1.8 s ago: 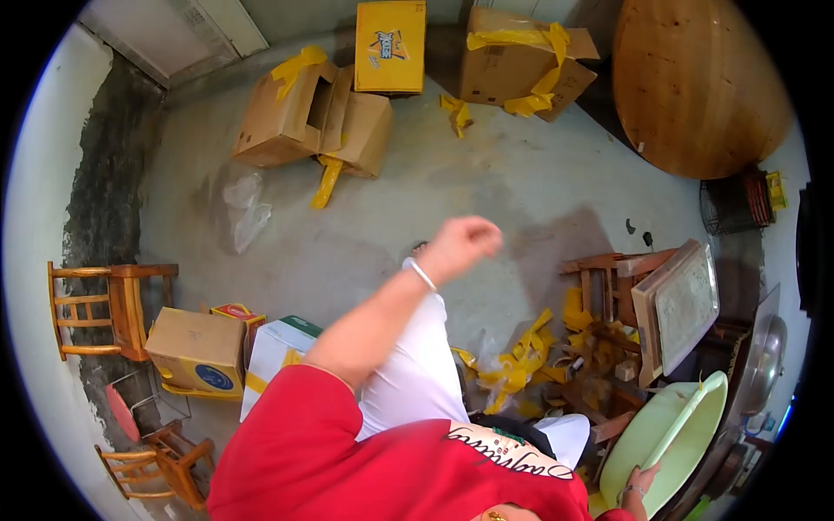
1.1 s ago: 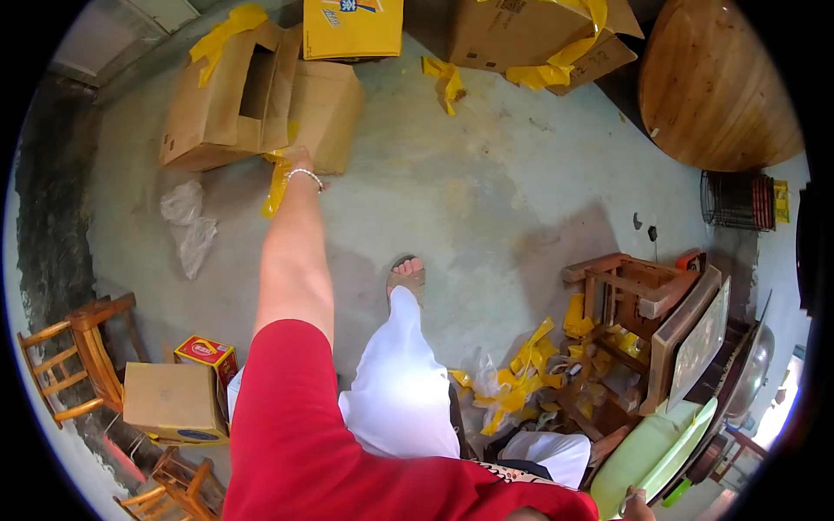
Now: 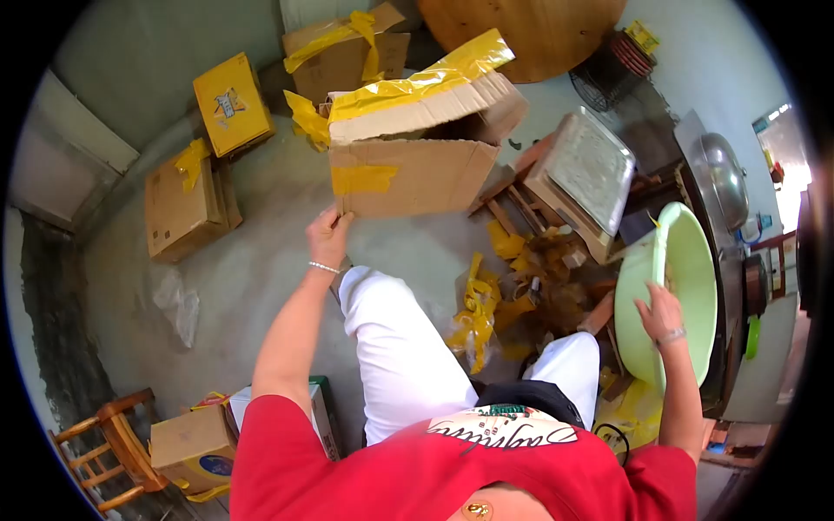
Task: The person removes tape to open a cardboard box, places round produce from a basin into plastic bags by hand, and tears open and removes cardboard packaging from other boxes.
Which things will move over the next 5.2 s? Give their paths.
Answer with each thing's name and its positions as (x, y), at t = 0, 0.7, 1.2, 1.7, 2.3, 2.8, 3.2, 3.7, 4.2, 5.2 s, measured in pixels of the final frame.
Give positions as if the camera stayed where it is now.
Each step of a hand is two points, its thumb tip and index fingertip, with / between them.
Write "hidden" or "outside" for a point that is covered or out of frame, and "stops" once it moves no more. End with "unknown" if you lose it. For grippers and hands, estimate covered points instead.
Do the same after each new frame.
small brown cardboard box with yellow tape: (417, 146) (655, 268) (675, 317) (675, 321) (678, 357) (655, 284) (651, 319) (629, 332) (622, 338) (606, 332)
left hand: (350, 215)/(346, 214) (473, 264)/(468, 265) (615, 346)/(628, 342) (535, 260)/(508, 225) (542, 286)/(540, 286) (430, 237)/(426, 224) (493, 272)/(460, 245) (496, 278)/(462, 243) (493, 260)/(479, 258) (456, 259)/(457, 250)
right hand: (639, 301)/(650, 286) (660, 238)/(654, 213) (658, 232)/(651, 222) (670, 243)/(664, 235) (662, 243)/(659, 235) (686, 211)/(678, 208) (673, 227)/(667, 221) (643, 253)/(638, 253) (648, 264)/(645, 257) (643, 268)/(638, 266)

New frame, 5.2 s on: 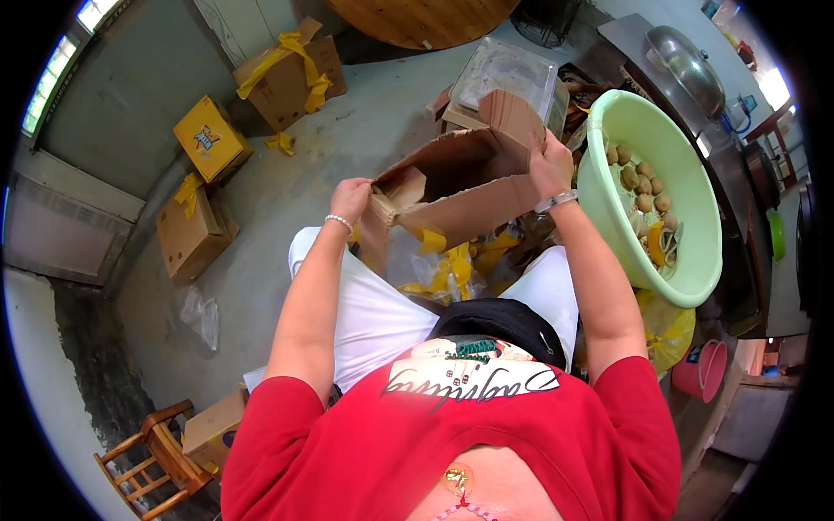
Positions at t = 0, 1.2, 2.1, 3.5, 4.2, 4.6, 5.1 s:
small brown cardboard box with yellow tape: (456, 182) (443, 177) (434, 204) (452, 214) (473, 200) (461, 205) (417, 201)
left hand: (367, 187)/(371, 183) (396, 198)/(376, 185) (391, 186)/(380, 183) (417, 166)/(420, 143) (412, 217)/(403, 188) (412, 215)/(410, 211) (391, 214)/(390, 213)
right hand: (533, 132)/(534, 135) (504, 145)/(506, 148) (496, 185)/(499, 166) (508, 190)/(510, 189) (530, 182)/(533, 178) (519, 185)/(515, 176) (434, 231)/(428, 209)

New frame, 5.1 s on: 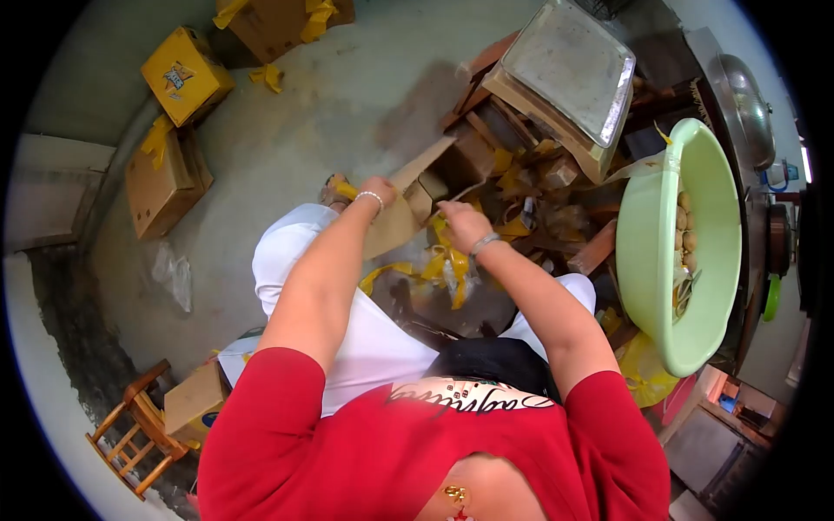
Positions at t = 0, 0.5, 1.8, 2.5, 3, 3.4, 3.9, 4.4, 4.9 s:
small brown cardboard box with yellow tape: (427, 185) (426, 175) (427, 188) (426, 175) (437, 182) (443, 187) (443, 190) (449, 185) (452, 173)
left hand: (392, 193)/(390, 189) (391, 177)/(381, 189) (386, 211)/(381, 213) (362, 256)/(359, 254) (384, 260)/(379, 263) (365, 266)/(361, 260) (398, 270)/(380, 279) (415, 193)/(409, 167) (421, 191)/(426, 189)
right hand: (445, 234)/(441, 204) (405, 217)/(410, 198) (452, 163)/(454, 162) (462, 138)/(465, 138) (424, 191)/(425, 188) (414, 245)/(407, 239) (407, 269)/(389, 245) (412, 265)/(400, 256) (461, 213)/(459, 191)

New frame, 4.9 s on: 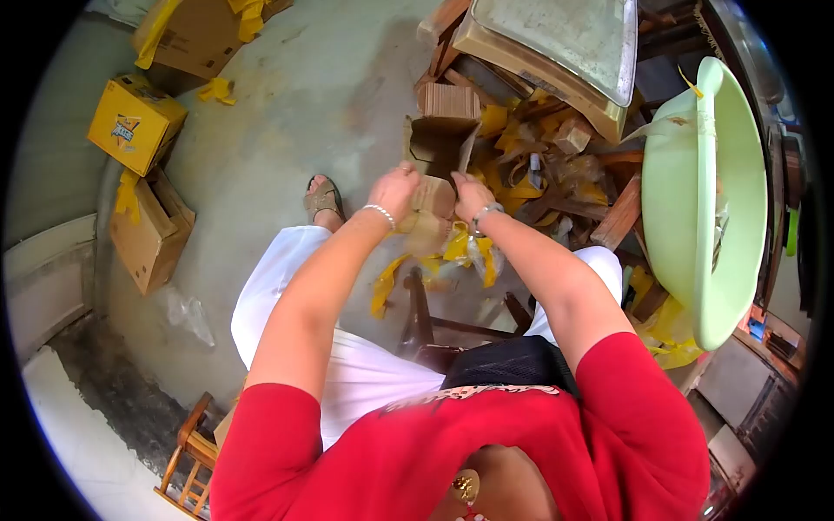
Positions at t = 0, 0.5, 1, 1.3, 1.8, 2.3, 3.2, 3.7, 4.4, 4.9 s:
small brown cardboard box with yellow tape: (440, 156) (431, 160) (427, 164) (434, 158) (433, 181) (408, 155) (422, 160) (422, 151) (421, 159) (431, 160)
left hand: (408, 188)/(413, 184) (403, 184)/(406, 176) (403, 189)/(410, 180) (409, 225)/(403, 218) (413, 236)/(408, 232) (391, 185)/(388, 174) (381, 128)/(375, 134) (383, 119)/(391, 106) (384, 162)/(383, 133) (386, 157)/(393, 129)
right hand: (460, 200)/(454, 174) (443, 231)/(426, 211) (402, 255)/(388, 236) (437, 240)/(427, 220) (436, 210)/(430, 220) (424, 188)/(414, 198) (430, 196)/(421, 199) (422, 185)/(432, 178) (406, 205)/(405, 203) (445, 222)/(430, 204)

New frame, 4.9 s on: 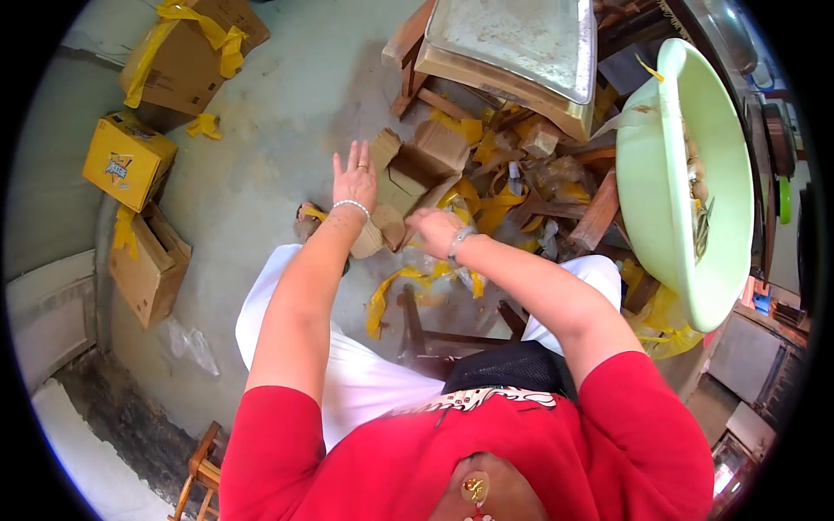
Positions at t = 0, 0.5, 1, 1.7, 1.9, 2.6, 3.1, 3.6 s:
small brown cardboard box with yellow tape: (407, 180) (405, 188) (387, 159) (370, 196) (379, 211) (391, 218) (386, 211) (396, 222)
left hand: (364, 181)/(368, 154) (381, 247)/(388, 232) (365, 204)/(369, 201) (355, 246)/(362, 238) (364, 266)/(367, 260) (359, 255)/(352, 238) (338, 232)/(332, 232) (360, 231)/(339, 215)
right hand: (425, 238)/(409, 222) (576, 313)/(564, 299) (636, 327)/(634, 322) (639, 341)/(637, 337) (639, 345)/(635, 341) (631, 320)/(627, 316) (643, 344)/(638, 339) (645, 348)/(642, 342)

